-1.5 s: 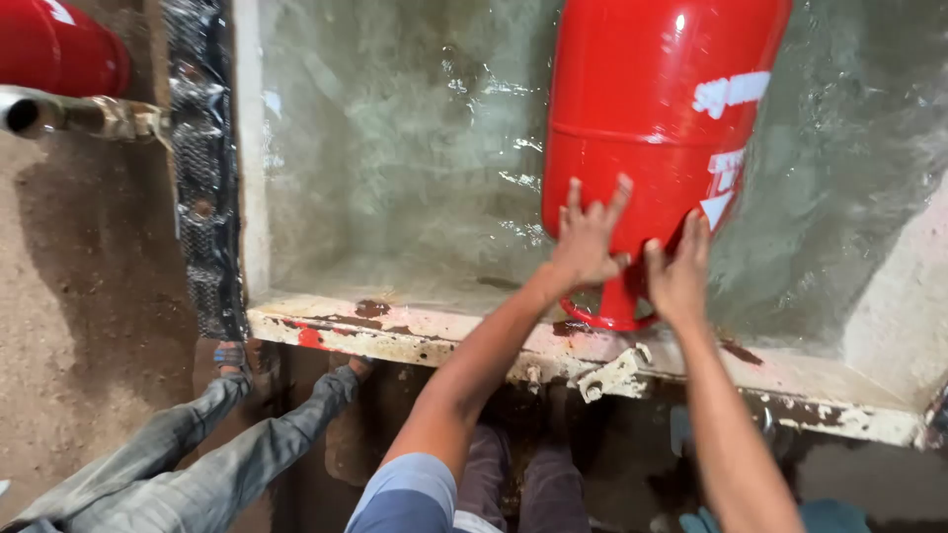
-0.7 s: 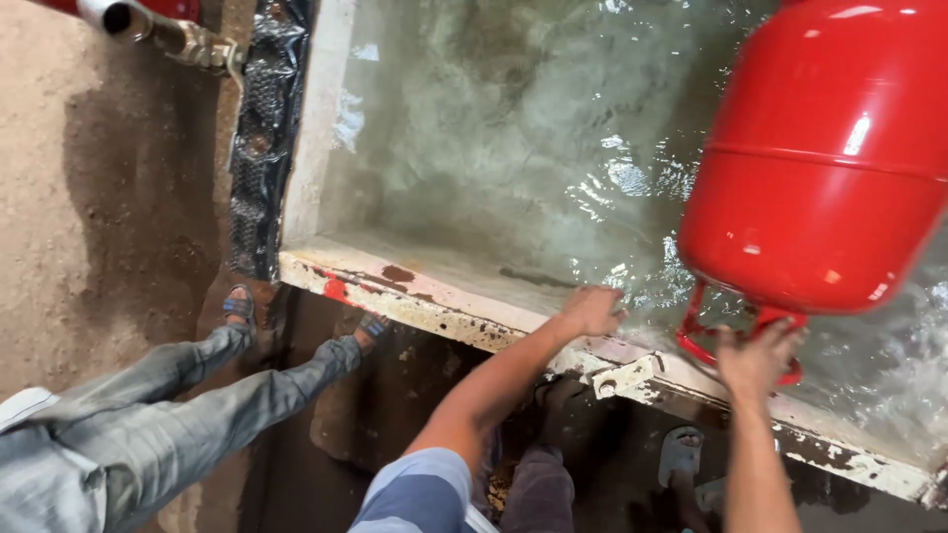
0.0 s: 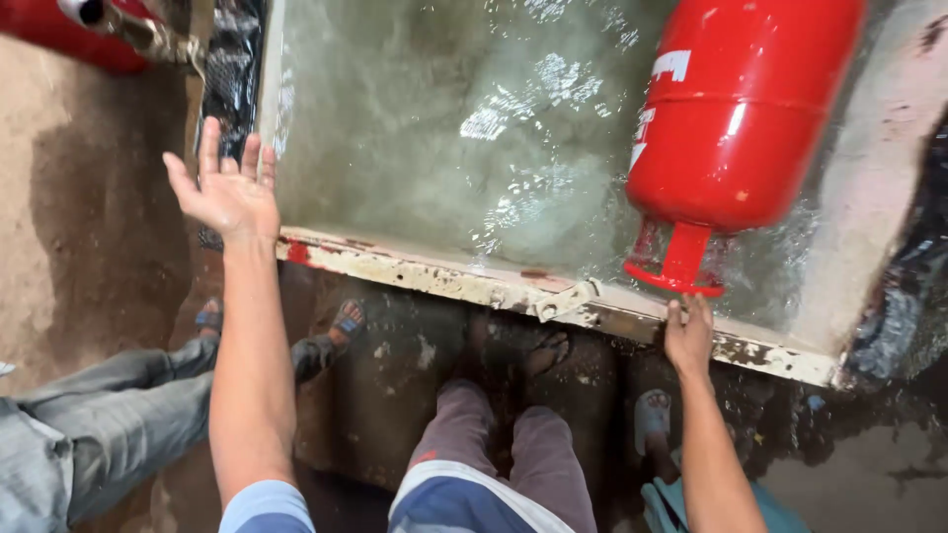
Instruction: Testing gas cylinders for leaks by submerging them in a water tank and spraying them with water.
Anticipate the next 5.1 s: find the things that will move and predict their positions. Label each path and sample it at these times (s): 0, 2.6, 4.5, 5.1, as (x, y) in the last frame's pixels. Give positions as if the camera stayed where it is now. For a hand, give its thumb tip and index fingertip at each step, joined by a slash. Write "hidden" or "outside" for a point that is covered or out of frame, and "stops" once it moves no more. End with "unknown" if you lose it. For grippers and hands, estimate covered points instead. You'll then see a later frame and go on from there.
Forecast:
red gas cylinder: (67, 27) (411, 25) outside (734, 73)
left hand: (191, 152)/(213, 124) (350, 45)/(347, 70) outside (393, 55)/(387, 77)
right hand: (675, 302)/(690, 294) (527, 384)/(527, 382) (528, 370)/(527, 370) (632, 186)/(648, 195)

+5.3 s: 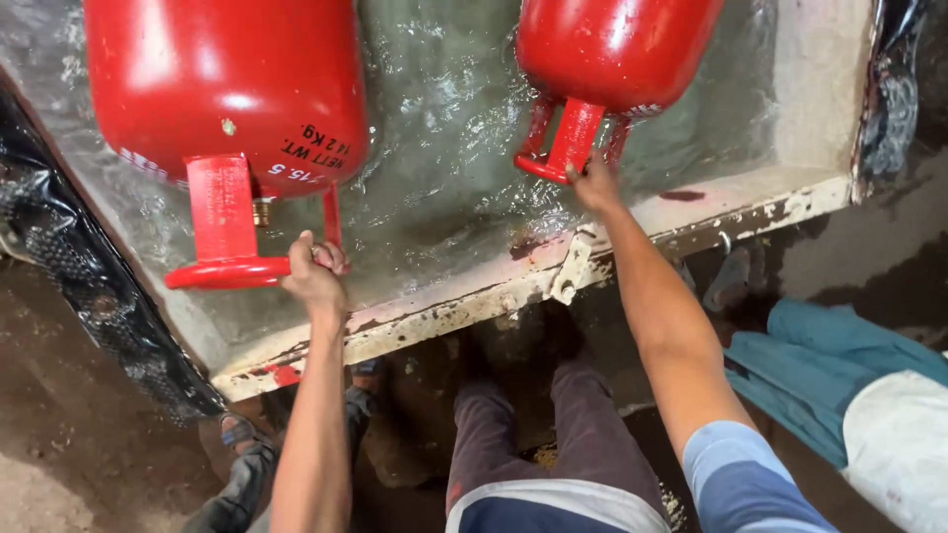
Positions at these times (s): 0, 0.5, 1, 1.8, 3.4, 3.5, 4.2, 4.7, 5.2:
red gas cylinder: (619, 44) (638, 37) (618, 44) (628, 3) outside stops
red gas cylinder: (230, 81) (336, 99) (411, 126) (429, 49) (393, 81) stops
white metal hold-down frame with handle: hidden hidden hidden hidden outside outside outside (270, 368) (289, 95)
white metal latch: (572, 266) (572, 266) (572, 266) (572, 266) (543, 410) (538, 399) (508, 372) (471, 361) (487, 305)
left hand: (302, 231)/(315, 261) (375, 205)/(390, 226) (452, 216)/(470, 226) (443, 209)/(472, 218) (519, 357)/(519, 348) (515, 348)/(517, 343) (499, 339)/(501, 332) (480, 351)/(480, 348) (507, 332)/(512, 335)
right hand: (566, 161)/(584, 153) (574, 170)/(592, 185) (587, 172)/(613, 188) (589, 175)/(614, 188) unknown

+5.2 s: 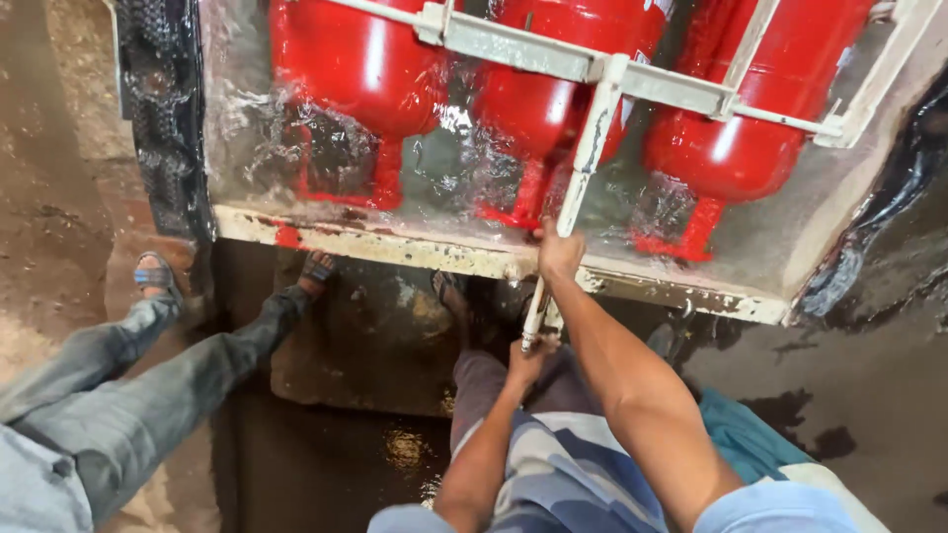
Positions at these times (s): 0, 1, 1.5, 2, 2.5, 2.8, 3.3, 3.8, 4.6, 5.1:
white metal hold-down frame with handle: (610, 71) (630, 123) stops
metal rod with hooked handle: hidden (684, 299) (757, 358) (891, 269) (706, 290) (807, 314) (751, 432) (645, 509) (763, 263) (641, 263)
left hand: (553, 335)/(554, 340) (410, 444)/(410, 458) (460, 434)/(461, 430) (464, 443)/(464, 442) (449, 449)/(452, 449) (413, 403)/(417, 401) (399, 398)/(401, 396) (386, 418)/(390, 415) (408, 429)/(412, 428) (402, 456)/(405, 454)
right hand: (550, 217)/(549, 228) (669, 299)/(684, 307) (813, 371)/(787, 374) outside (647, 313)/(658, 321) (887, 339)/(875, 340) (870, 518)/(873, 520) outside/(634, 517) (944, 336)/(912, 338) (732, 284)/(717, 279)

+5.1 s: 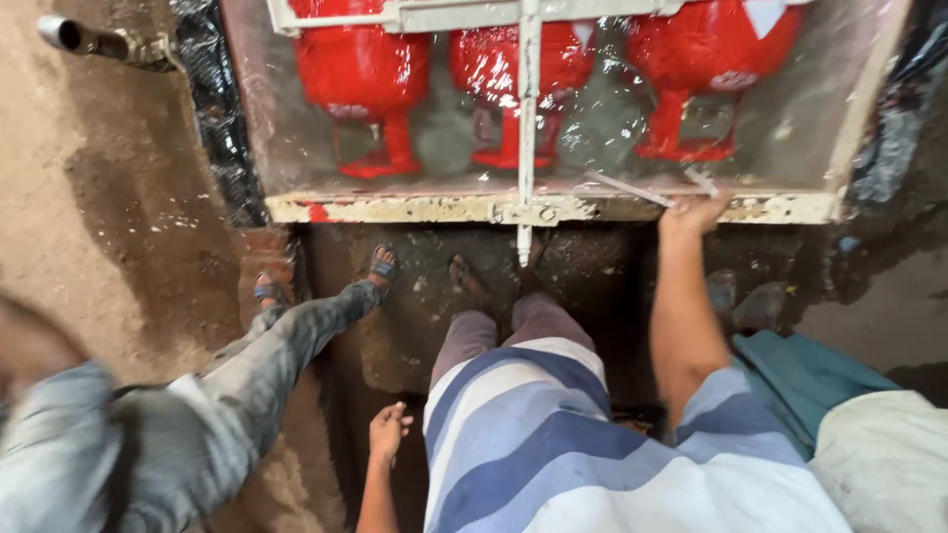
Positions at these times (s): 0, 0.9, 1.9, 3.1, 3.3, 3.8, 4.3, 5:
metal rod with hooked handle: (630, 190) (565, 255) (428, 235) (283, 273) (332, 281) (312, 324) (399, 346) (557, 185)
left hand: (401, 400)/(407, 401) (325, 255)/(333, 260) (223, 141)/(226, 138) (373, 406)/(380, 404) (358, 386)/(365, 382) (363, 413)/(370, 412) (378, 424)/(385, 423) (396, 437)/(402, 433)
right hand: (727, 188)/(710, 187) (654, 267)/(645, 295) (445, 314)/(448, 321) (266, 239)/(317, 267) (342, 298)/(360, 308) (293, 314)/(326, 334) (379, 361)/(394, 378) (562, 191)/(548, 199)

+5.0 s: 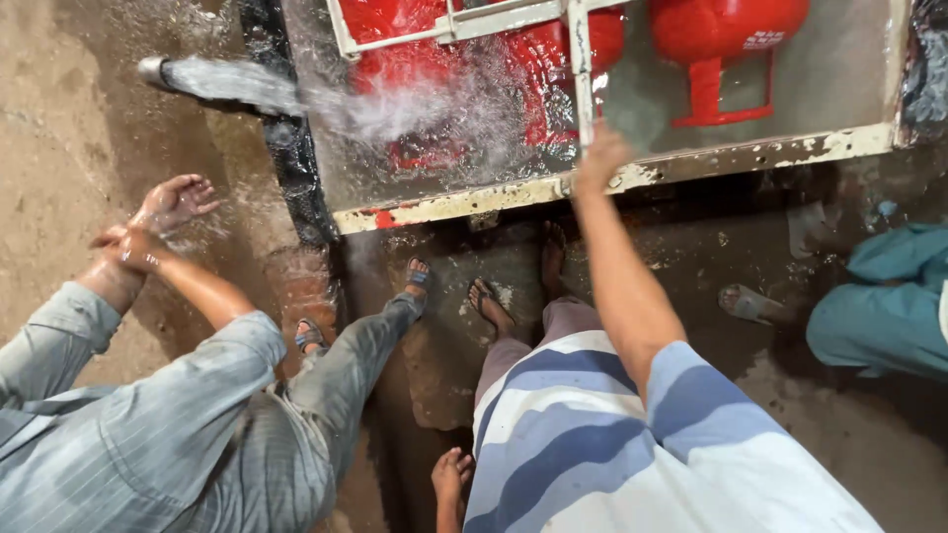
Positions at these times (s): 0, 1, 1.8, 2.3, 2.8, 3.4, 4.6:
metal rod with hooked handle: (600, 118) (882, 71) (882, 94) (814, 178) (877, 162) outside outside
left hand: (456, 446)/(460, 444) (457, 413)/(460, 413) (458, 392)/(461, 393) (455, 384)/(457, 384) (450, 367)/(454, 366) (441, 391)/(443, 388) (444, 370)/(446, 367)
right hand: (604, 124)/(594, 133) outside (795, 78)/(795, 91) (859, 196)/(855, 206) outside outside outside

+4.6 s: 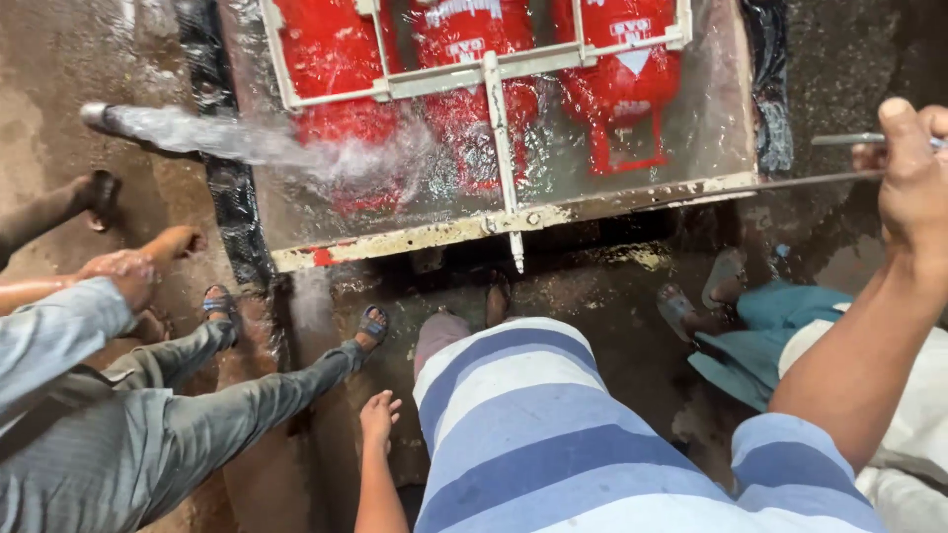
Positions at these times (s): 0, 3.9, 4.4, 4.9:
left hand: (388, 390)/(392, 389) (404, 405)/(408, 404) stops

